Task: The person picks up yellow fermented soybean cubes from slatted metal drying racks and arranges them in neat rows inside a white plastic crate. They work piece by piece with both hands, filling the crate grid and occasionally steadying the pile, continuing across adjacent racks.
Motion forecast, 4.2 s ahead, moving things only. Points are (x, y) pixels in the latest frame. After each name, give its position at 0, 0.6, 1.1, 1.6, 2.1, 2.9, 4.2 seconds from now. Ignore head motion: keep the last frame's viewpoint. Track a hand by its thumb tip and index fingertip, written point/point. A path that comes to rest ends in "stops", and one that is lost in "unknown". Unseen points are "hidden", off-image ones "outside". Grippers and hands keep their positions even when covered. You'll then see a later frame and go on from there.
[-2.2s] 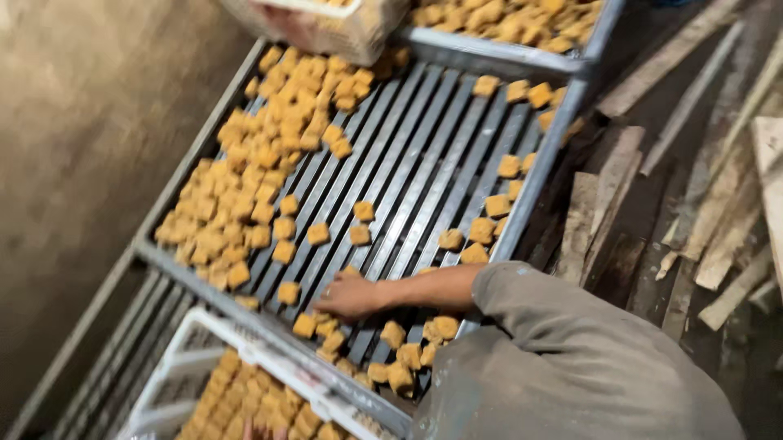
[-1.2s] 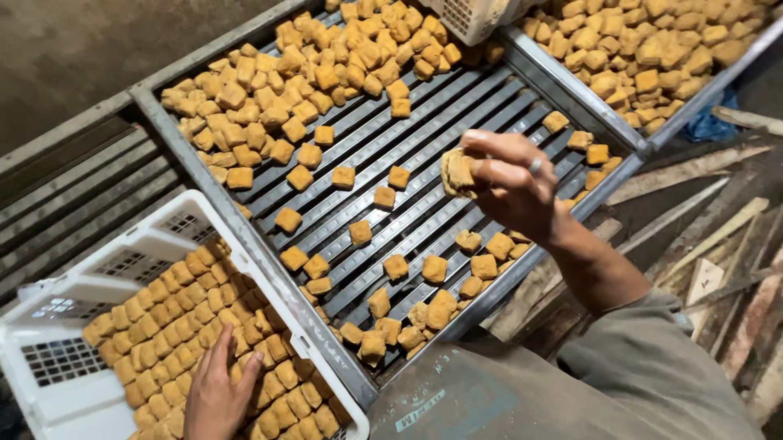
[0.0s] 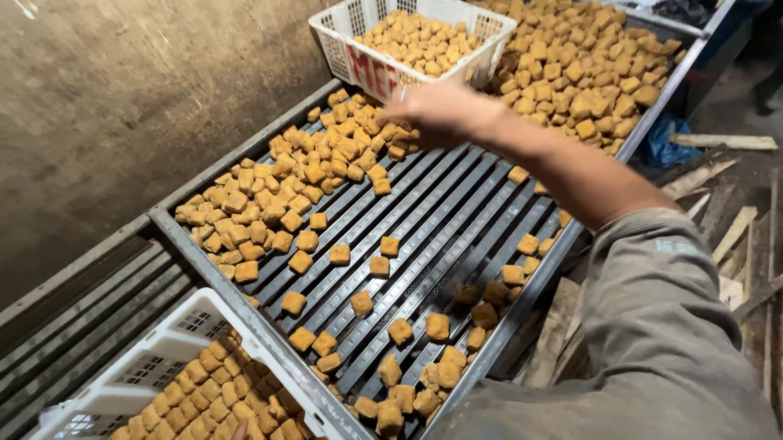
stack of yellow soybean cubes: (389, 246) (401, 268) (411, 269) (416, 276) (416, 276) (410, 259) (334, 245)
left hand: (262, 421)/(237, 401) outside outside/(250, 432) outside/(254, 439) outside/(249, 439) outside outside
right hand: (396, 129)/(380, 117) (411, 297)/(395, 279) (411, 274)/(406, 253) (447, 335)/(437, 307) (435, 311)/(429, 293) (413, 280)/(405, 257) (336, 263)/(324, 226)

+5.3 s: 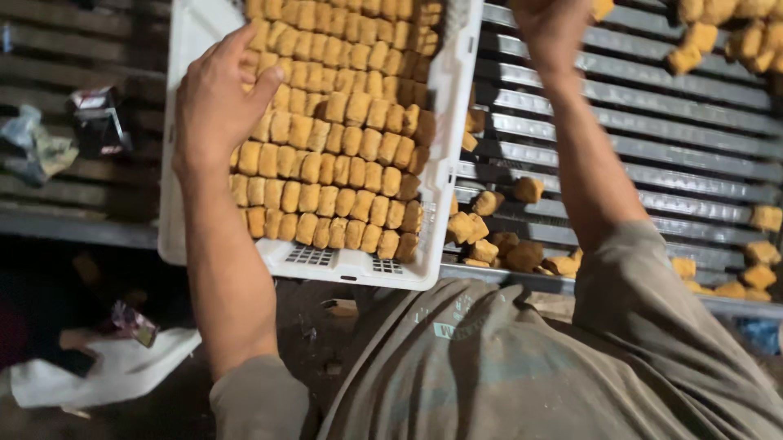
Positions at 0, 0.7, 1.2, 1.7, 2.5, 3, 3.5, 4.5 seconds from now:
stack of yellow soybean cubes: hidden (250, 53) (275, 77) (274, 93) hidden hidden hidden hidden
yellow soybean cube: (529, 189) (529, 189) (529, 189) (529, 189) (538, 194) (609, 186) stops
left hand: (275, 73)/(251, 30) (240, 76)/(215, 13) (241, 71)/(243, 37) (243, 71)/(247, 52) (254, 120)/(207, 79) (320, 148)/(297, 87) (322, 153)/(309, 101) (416, 142)/(404, 122)
right hand: outside (301, 106)/(274, 70) (296, 86)/(289, 78) (293, 105)/(299, 94) (514, 207)/(524, 166) unknown

